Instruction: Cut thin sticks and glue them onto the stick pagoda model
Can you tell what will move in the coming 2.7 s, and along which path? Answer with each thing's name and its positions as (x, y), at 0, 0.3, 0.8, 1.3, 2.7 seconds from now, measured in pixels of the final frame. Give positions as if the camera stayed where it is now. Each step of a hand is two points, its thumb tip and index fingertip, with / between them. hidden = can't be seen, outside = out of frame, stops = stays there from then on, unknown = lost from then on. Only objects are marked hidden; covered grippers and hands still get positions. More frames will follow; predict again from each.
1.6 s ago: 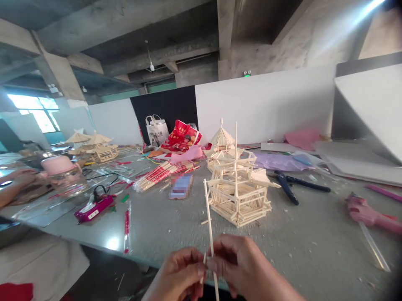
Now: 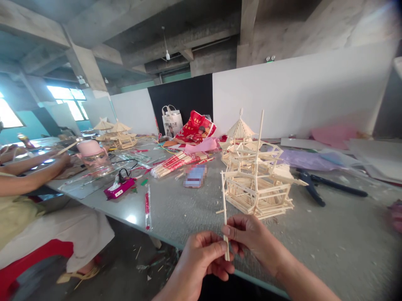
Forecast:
short wooden stick piece: (225, 247) (226, 248) (220, 247) stops
left hand: (230, 240)/(231, 250) (231, 241)/(231, 251) (224, 243)/(223, 251) (222, 245)/(220, 252) (222, 247)/(219, 256)
right hand: (222, 226)/(227, 239) (222, 225)/(227, 238) (225, 234)/(218, 235) (221, 236)/(221, 245) (214, 231)/(221, 246)

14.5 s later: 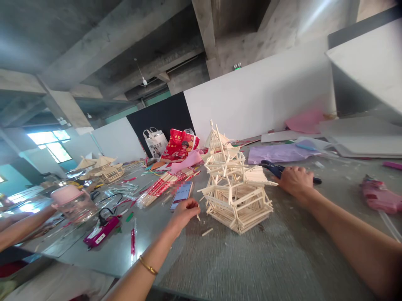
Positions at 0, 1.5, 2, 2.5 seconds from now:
left hand: (204, 203)/(201, 209) (244, 181)/(244, 186) (243, 180)/(240, 187) (238, 180)/(237, 186)

